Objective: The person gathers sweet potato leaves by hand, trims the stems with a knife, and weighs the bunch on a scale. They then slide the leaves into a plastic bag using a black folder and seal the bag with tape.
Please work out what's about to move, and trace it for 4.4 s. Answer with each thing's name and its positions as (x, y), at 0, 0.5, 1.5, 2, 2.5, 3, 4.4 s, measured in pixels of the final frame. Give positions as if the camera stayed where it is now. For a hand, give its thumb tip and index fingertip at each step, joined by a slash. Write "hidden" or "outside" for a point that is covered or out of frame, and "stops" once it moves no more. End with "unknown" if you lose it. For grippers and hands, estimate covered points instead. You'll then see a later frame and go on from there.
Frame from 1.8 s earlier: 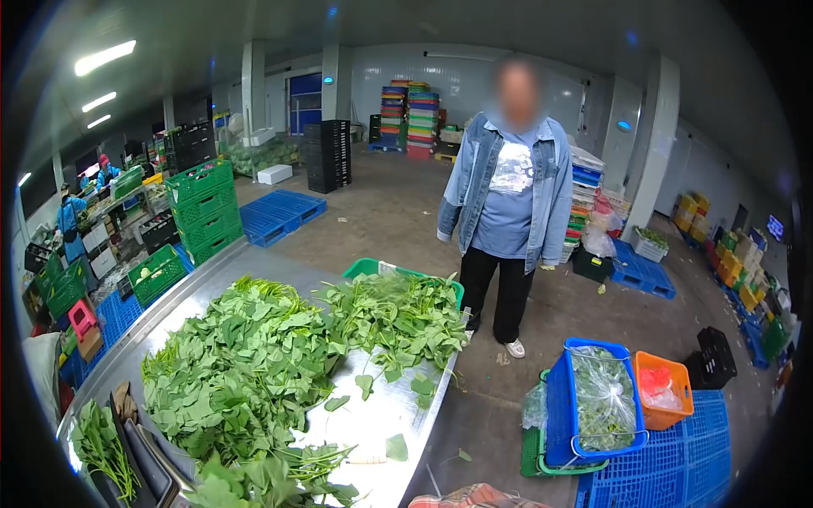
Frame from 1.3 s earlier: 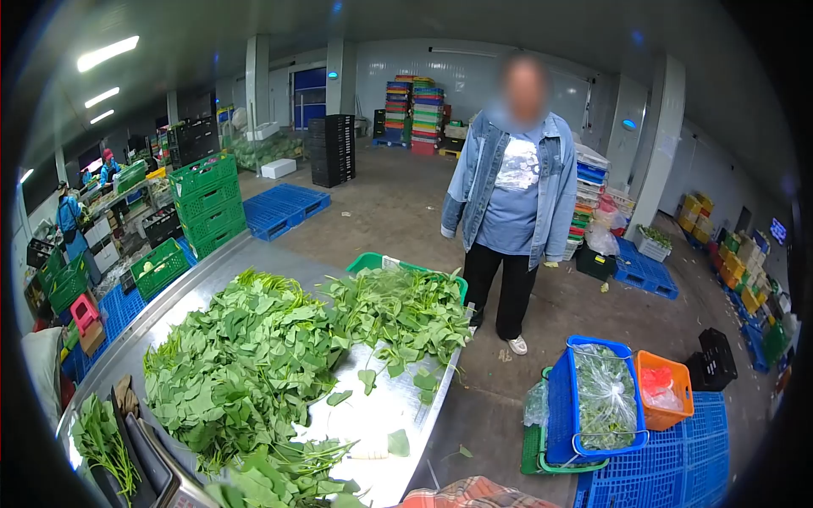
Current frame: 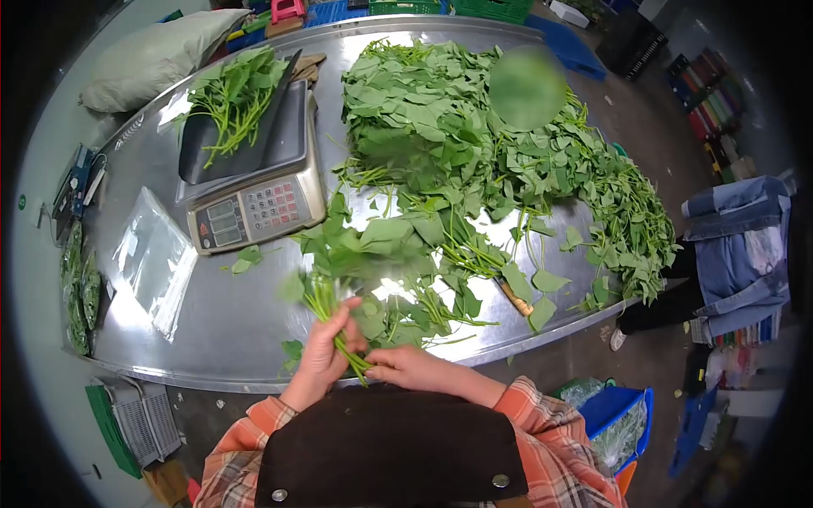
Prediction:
bunch of sweet potato leaves: (340, 282) (343, 268) (366, 262) (303, 265) (288, 291) (372, 264) (312, 252)
left hand: (339, 308)/(350, 295) (361, 298)/(366, 296) (379, 299)/(379, 293) (315, 273)/(322, 276) (292, 310)/(303, 320) (386, 298)/(389, 290) (347, 285)/(336, 273)
right hand: (371, 373)/(370, 361) (430, 321)/(432, 327) (392, 322)/(394, 324) (412, 354)/(405, 347) (491, 266)/(497, 261) (421, 316)/(421, 309) (411, 304)/(415, 301)

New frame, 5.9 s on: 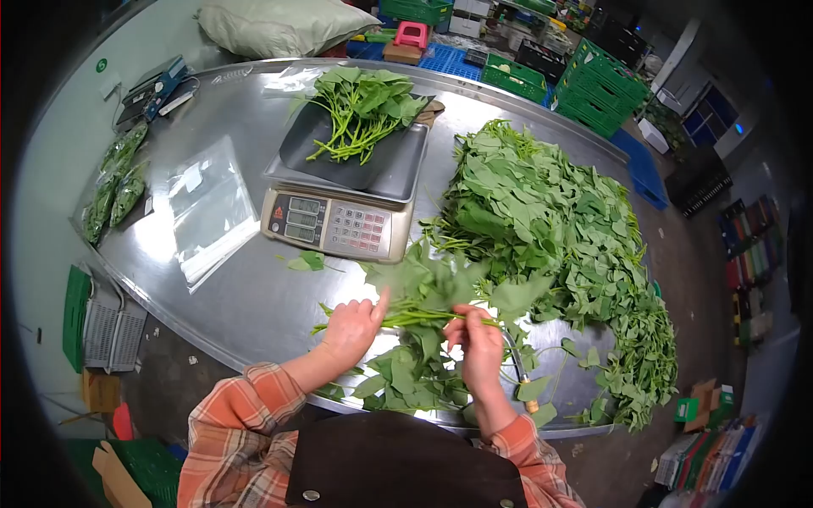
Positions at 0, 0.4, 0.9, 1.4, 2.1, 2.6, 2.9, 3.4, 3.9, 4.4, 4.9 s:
bunch of sweet potato leaves: (413, 302) (429, 327) (405, 316) (311, 37) (362, 115) stops
single sweet potato leaf stem: (495, 309) (524, 359) (517, 346) (489, 355) (439, 371) hidden hidden hidden hidden hidden hidden
left hand: (368, 322)/(384, 290) (379, 328)/(415, 312) (358, 324)/(390, 311) (306, 93)/(288, 59) (341, 179)/(327, 147) (420, 375)/(424, 357) (439, 265)/(437, 251) (503, 134)/(503, 149) (490, 134)/(472, 124) (335, 126)/(331, 132) (346, 135)/(340, 129)
right hand: (475, 311)/(458, 311) (488, 353)/(483, 354) (535, 329)/(530, 339) (491, 347)/(487, 357) (438, 366)/(436, 385) (422, 416)/(431, 409) (486, 311)/(485, 300) (506, 156)/(524, 155) (508, 159)/(520, 151) (358, 112)/(362, 112) (357, 123)/(361, 118)

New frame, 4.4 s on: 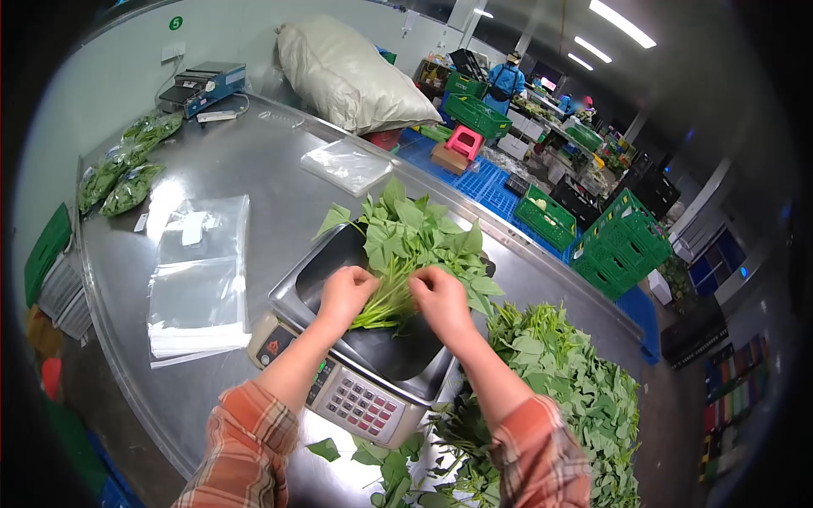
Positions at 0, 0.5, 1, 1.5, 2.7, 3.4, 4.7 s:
large handful of untrimmed sweet potato leaves: (527, 368) (527, 368) (527, 368) (527, 368) (527, 368) (522, 377) outside
left hand: (375, 283)/(368, 285) (384, 296)/(379, 283) (386, 297)/(382, 290) (406, 280)/(389, 272) (540, 313)/(530, 332) (556, 338)/(541, 341) outside/(591, 486)
right hand: (411, 283)/(414, 279) (403, 291)/(410, 285) (399, 301)/(403, 295) (400, 307)/(400, 293) (551, 347)/(560, 348) (555, 342)/(568, 340) outside/(601, 502)

